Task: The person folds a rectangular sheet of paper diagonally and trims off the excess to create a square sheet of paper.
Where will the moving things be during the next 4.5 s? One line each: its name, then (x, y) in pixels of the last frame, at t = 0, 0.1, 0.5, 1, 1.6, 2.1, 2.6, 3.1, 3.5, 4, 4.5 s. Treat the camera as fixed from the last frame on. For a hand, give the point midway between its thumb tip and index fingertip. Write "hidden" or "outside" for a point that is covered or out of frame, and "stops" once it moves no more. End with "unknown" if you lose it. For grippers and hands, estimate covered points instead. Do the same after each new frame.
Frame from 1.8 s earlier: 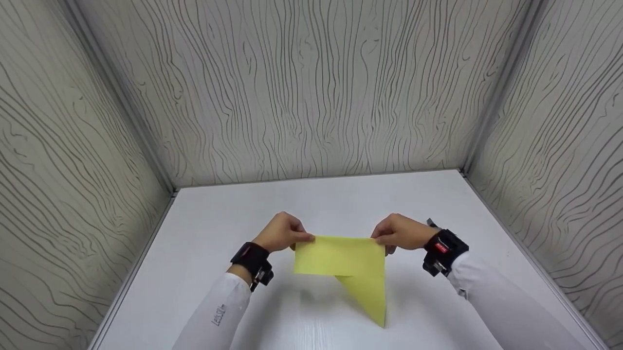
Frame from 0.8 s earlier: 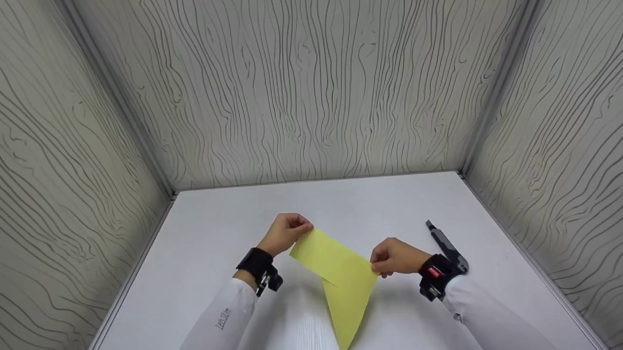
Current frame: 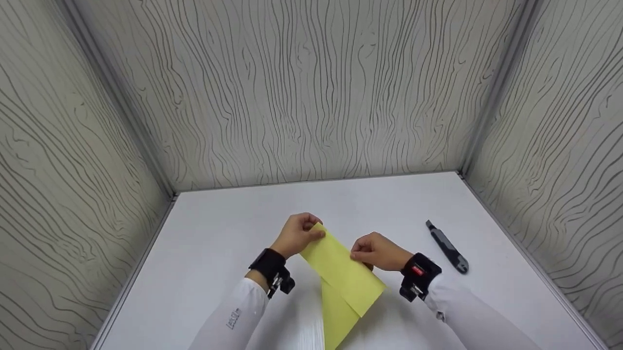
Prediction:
yellow sheet of paper: (342, 281) (340, 279) (331, 278) (340, 278) (346, 277) (344, 271) (340, 270) (340, 269) (340, 270) (338, 265) (333, 260)
black and grey utility knife: (447, 246) (447, 246) (447, 246) (447, 246) (447, 246) (447, 246) (447, 246) (435, 234) (435, 237) (426, 247) (405, 255)
left hand: (331, 239) (328, 237) (315, 233) (330, 264) (346, 304) (344, 302) (341, 303) (341, 302) (341, 301) (340, 296) (336, 298)
right hand: (359, 267) (362, 271) (368, 284) (377, 287) (384, 291) (388, 283) (421, 259) (443, 252) (450, 259) (443, 265) (421, 274)

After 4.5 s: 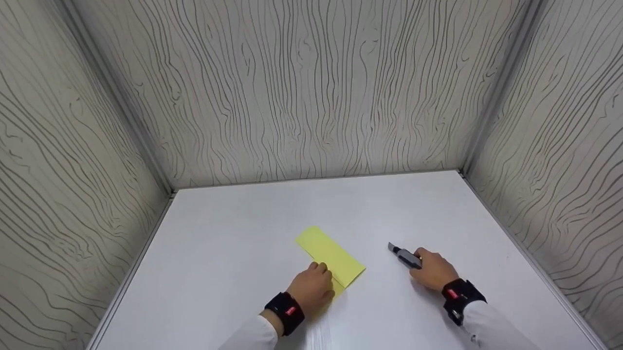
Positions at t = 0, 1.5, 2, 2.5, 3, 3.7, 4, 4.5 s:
black and grey utility knife: (411, 260) (373, 280) (382, 271) (384, 270) (383, 271) (380, 277) (376, 280) (375, 280)
left hand: (336, 297) (335, 296) (344, 284) (344, 290) (343, 293) (347, 287) stops
right hand: (421, 274) (380, 294) (390, 285) (391, 286) (391, 286) (389, 293) (385, 296) (383, 296)

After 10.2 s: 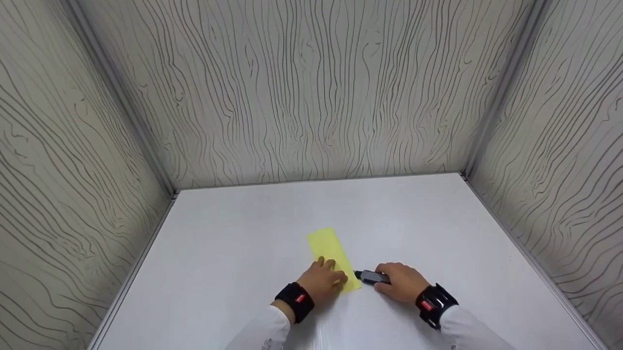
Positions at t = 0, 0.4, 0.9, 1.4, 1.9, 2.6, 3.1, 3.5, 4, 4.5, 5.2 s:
yellow sheet of paper: (333, 257) (333, 256) (334, 256) (333, 256) (334, 256) (335, 257) (335, 257) (335, 257) (336, 258) (337, 264) (341, 269)
black and grey utility knife: (374, 277) (371, 280) (373, 279) (369, 276) (369, 275) (368, 272) (368, 271) (369, 269) (366, 266) (368, 272) (371, 276)

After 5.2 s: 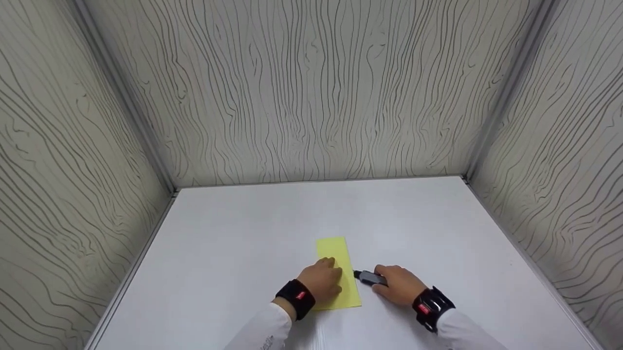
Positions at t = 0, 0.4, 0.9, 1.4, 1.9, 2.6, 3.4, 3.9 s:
black and grey utility knife: (372, 278) (371, 276) (372, 274) (370, 272) (370, 270) (368, 268) stops
right hand: (381, 292) (381, 291) (380, 288) (380, 287) (379, 285) (378, 282) stops

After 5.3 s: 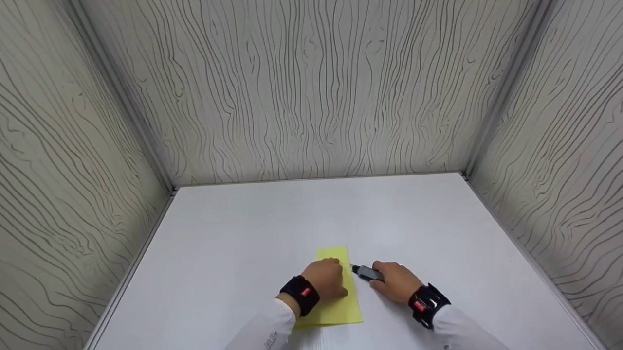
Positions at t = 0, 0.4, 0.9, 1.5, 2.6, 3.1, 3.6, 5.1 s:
black and grey utility knife: (369, 273) (368, 272) (367, 270) (365, 267) (366, 263) (364, 261) (365, 259) (382, 244)
right hand: (378, 288) (378, 287) (377, 285) (376, 282) (376, 277) (375, 274) (375, 273) (391, 259)

